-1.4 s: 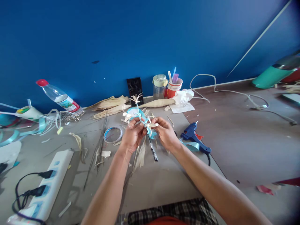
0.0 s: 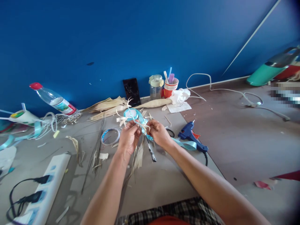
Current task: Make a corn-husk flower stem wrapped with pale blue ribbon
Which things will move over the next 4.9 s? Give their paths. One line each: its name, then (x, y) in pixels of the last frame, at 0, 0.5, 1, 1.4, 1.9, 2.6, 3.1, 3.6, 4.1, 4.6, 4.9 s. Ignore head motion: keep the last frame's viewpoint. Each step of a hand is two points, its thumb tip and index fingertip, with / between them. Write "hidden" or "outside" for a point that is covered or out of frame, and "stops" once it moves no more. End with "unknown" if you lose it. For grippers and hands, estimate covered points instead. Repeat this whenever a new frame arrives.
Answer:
corn-husk flower stem: (136, 122) (134, 123) (135, 122) (134, 124) (136, 122) (142, 119) (146, 121) (144, 120) stops
pale blue ribbon strip: (149, 136) (148, 139) (144, 135) (141, 130) (144, 137) (150, 135) (152, 135) (152, 133) (150, 132) stops
left hand: (141, 125)/(138, 122) (139, 122)/(137, 126) (139, 123)/(137, 123) (139, 121)/(135, 126) (142, 123)/(140, 125) (145, 126)/(144, 124) (150, 127)/(148, 127) (149, 126)/(146, 127) (146, 125)/(144, 126) stops
right hand: (147, 128)/(147, 129) (143, 128)/(146, 131) (145, 127)/(148, 129) (142, 129)/(146, 132) (147, 129)/(150, 129) (149, 120)/(151, 126) (150, 121)/(151, 124) (151, 120)/(151, 125) (151, 122)/(152, 126) (150, 121)/(154, 126) (150, 121)/(155, 128)

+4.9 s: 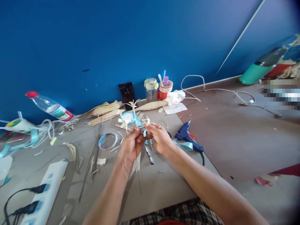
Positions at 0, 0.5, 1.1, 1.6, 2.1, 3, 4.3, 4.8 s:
corn-husk flower stem: (137, 123) (134, 124) (133, 121) (133, 121) (133, 123) (135, 124) (144, 123) (144, 123)
pale blue ribbon strip: (145, 135) (143, 136) (141, 134) (141, 132) (146, 141) (146, 139) (147, 135) (147, 139)
right hand: (145, 124)/(151, 131) (143, 126)/(145, 130) (142, 129)/(146, 137) (141, 133)/(140, 129) (140, 132)/(141, 132) (142, 130)/(142, 131) (142, 128)/(144, 130) (144, 131)/(144, 135)

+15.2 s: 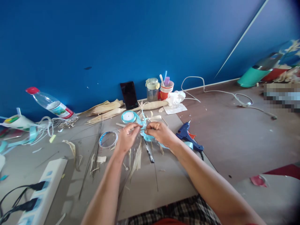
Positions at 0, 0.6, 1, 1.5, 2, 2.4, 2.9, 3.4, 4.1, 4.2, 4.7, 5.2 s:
corn-husk flower stem: (144, 124) (144, 124) (143, 125) (145, 123) (145, 123) (146, 122) (146, 123) (153, 121) (148, 122) stops
pale blue ribbon strip: (148, 136) (148, 138) (147, 139) (148, 136) (148, 136) (148, 136) (146, 136) (145, 126) (148, 135) stops
left hand: (140, 128)/(142, 127) (144, 132)/(146, 133) (142, 132)/(144, 134) (142, 131)/(144, 128) (141, 130)/(141, 129) (141, 129)/(142, 128) (139, 128)/(140, 125) (148, 130)/(151, 135) (142, 124)/(141, 123) (144, 125)/(140, 123) (137, 125)/(138, 118) (137, 125)/(136, 125)
right hand: (146, 131)/(148, 134) (146, 133)/(148, 133) (145, 134)/(150, 132) (145, 129)/(149, 130) (146, 131)/(149, 132) (145, 130)/(150, 132) (144, 129)/(149, 132) (152, 120)/(157, 123) (146, 126)/(150, 130) (146, 126)/(150, 131) (147, 125)/(154, 127) (149, 123)/(155, 124)

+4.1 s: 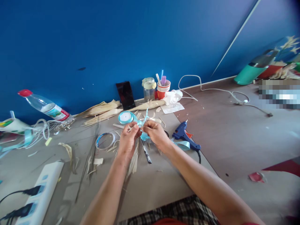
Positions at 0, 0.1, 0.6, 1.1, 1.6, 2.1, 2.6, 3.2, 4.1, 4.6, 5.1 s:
left hand: (138, 125)/(137, 124) (139, 126)/(137, 124) (132, 126)/(133, 119) (133, 126)/(132, 126) (133, 127)/(134, 125) (139, 131)/(138, 129) (133, 127)/(131, 123) (139, 129)/(139, 129) (141, 128)/(143, 127) (142, 130)/(141, 129) (142, 131)/(141, 127)
right hand: (142, 127)/(146, 131) (141, 127)/(146, 132) (143, 126)/(150, 128) (145, 124)/(151, 125) (144, 125)/(151, 127) (146, 122)/(152, 124) (149, 121)/(153, 123) (147, 122)/(151, 124) (146, 123)/(151, 125) stops

